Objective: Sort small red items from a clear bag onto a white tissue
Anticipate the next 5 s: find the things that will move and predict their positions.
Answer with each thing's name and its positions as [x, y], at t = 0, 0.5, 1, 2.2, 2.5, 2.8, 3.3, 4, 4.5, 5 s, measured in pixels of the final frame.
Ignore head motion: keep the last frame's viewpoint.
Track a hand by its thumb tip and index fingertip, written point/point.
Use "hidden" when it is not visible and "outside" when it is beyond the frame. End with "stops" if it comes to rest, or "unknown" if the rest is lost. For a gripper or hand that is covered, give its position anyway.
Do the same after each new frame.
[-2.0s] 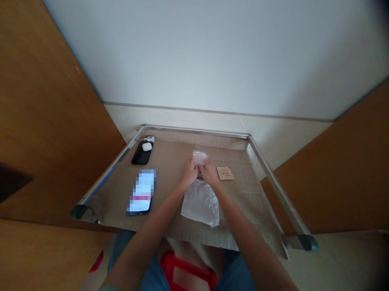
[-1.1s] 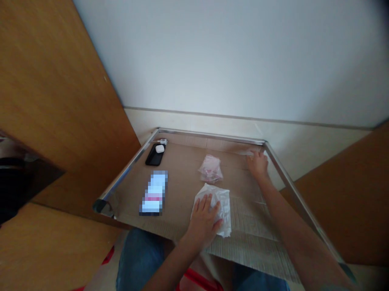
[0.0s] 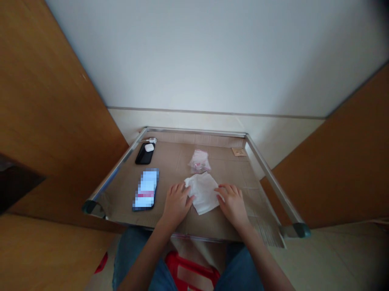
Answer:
small clear zip bag: hidden hidden hidden hidden hidden hidden [199, 168] [202, 164] [201, 185] [201, 182]
left hand: [193, 196]/[192, 188] [194, 197]/[203, 189] [195, 206]/[195, 188] [188, 183]/[183, 171] [195, 187]/[196, 182] [193, 188]/[195, 184] [197, 174]/[199, 170] [197, 163]/[198, 162] [192, 176]/[192, 177] [194, 179]/[190, 177]
right hand: [219, 195]/[214, 192] [212, 205]/[201, 195] [209, 205]/[207, 190] [209, 205]/[206, 191] [208, 197]/[204, 190] [209, 187]/[207, 186] [207, 187]/[205, 187] [207, 187]/[205, 188] [213, 184]/[209, 193] [210, 186]/[211, 193]

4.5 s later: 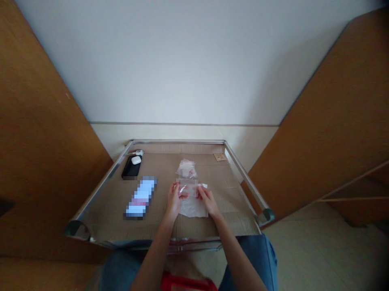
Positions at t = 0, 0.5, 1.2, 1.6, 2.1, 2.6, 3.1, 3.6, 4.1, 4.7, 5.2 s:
left hand: [180, 182]/[180, 183] [182, 185]/[179, 184] [193, 189]/[194, 191] [192, 191]/[193, 192] [192, 191]/[195, 193] [191, 194]/[192, 195] [187, 190]/[189, 192] [186, 191]/[185, 190] [181, 187]/[179, 184] [181, 189]/[177, 184] [184, 191]/[181, 186]
right hand: [199, 187]/[197, 196] [197, 189]/[198, 196] [193, 194]/[192, 196] [194, 193]/[190, 196] [195, 192]/[195, 196] [201, 189]/[200, 193] [194, 193]/[191, 192] [190, 185]/[191, 188] [195, 182]/[195, 190] [195, 182]/[190, 183] [196, 184]/[192, 184]

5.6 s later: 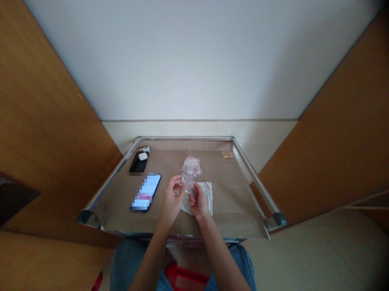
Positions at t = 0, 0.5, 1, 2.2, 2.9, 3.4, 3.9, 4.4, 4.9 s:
small clear zip bag: [188, 184] [166, 186] stops
small clear zip bag: hidden hidden hidden [183, 175] [189, 182] [191, 186] [189, 181] [191, 182] [191, 186]
left hand: [185, 184]/[182, 178] [163, 191]/[159, 184] [169, 199]/[160, 191] [176, 178]/[177, 178] [182, 183]/[178, 181] [191, 189]/[187, 188] [189, 188]/[186, 184] [190, 188]/[192, 189] [187, 189]/[189, 192]
right hand: [195, 184]/[193, 188] [188, 187]/[190, 193] [189, 189]/[191, 192] [195, 177]/[193, 175] [197, 182]/[195, 185] [192, 190]/[192, 188] [191, 188]/[190, 189] [193, 187]/[190, 188] [197, 187]/[196, 188]

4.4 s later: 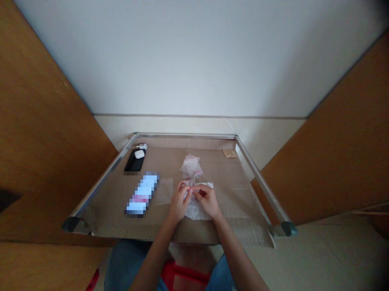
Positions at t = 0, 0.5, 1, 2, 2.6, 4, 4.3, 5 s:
small clear zip bag: [191, 184] [192, 189] [192, 185] [197, 182] [200, 183] [166, 189] stops
left hand: [190, 191]/[192, 192] [188, 192]/[189, 195] [186, 189]/[187, 186] [192, 187]/[188, 176] [196, 180]/[194, 175] [163, 201]/[160, 196] [161, 201]/[159, 199] [194, 184]/[198, 177]
right hand: [193, 190]/[191, 190] [198, 189]/[196, 190] [200, 188]/[197, 188] [206, 179]/[202, 183] [207, 179]/[204, 186] [202, 181]/[201, 189] [199, 182]/[197, 190] [198, 183]/[195, 188]

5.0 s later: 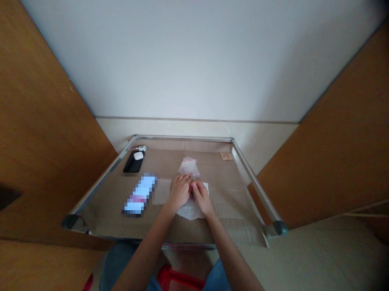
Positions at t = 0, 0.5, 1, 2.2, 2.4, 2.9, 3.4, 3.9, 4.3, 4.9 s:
small clear zip bag: [189, 177] [189, 174] [186, 180] [190, 183] [191, 183] [189, 185] [189, 181] [190, 182] [193, 181] [193, 186]
left hand: [190, 185]/[195, 178] [183, 180]/[183, 177] [176, 183]/[172, 179] [190, 191]/[192, 190] [190, 192]/[193, 191] [184, 190]/[186, 193] [186, 189]/[187, 190] [187, 190]/[186, 188] [189, 186]/[183, 178] [191, 189]/[190, 183]
right hand: [194, 184]/[191, 189] [199, 181]/[198, 177] [197, 182]/[193, 184] [192, 189]/[190, 192] [192, 189]/[191, 192] [196, 187]/[196, 189] [194, 189]/[190, 186] [195, 184]/[197, 189] [202, 181]/[196, 181] [202, 182]/[201, 189]

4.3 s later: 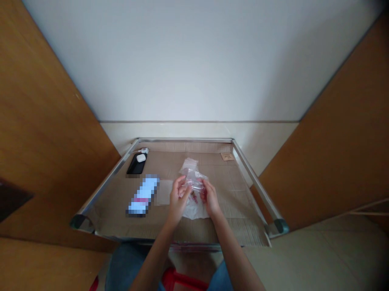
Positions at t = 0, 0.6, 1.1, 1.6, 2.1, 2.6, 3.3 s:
small clear zip bag: [194, 181] [194, 186] [166, 182] [163, 189] [165, 185] [166, 186] [164, 191]
left hand: [190, 186]/[185, 178] [192, 189]/[191, 183] [166, 194]/[166, 186] [173, 205]/[166, 195] [175, 186]/[171, 175] [178, 188]/[173, 177] [187, 180]/[188, 180]
right hand: [203, 181]/[197, 181] [203, 182]/[203, 189] [204, 181]/[205, 192] [204, 181]/[204, 190] [202, 181]/[200, 187] [200, 182]/[196, 187] [201, 181]/[196, 185]

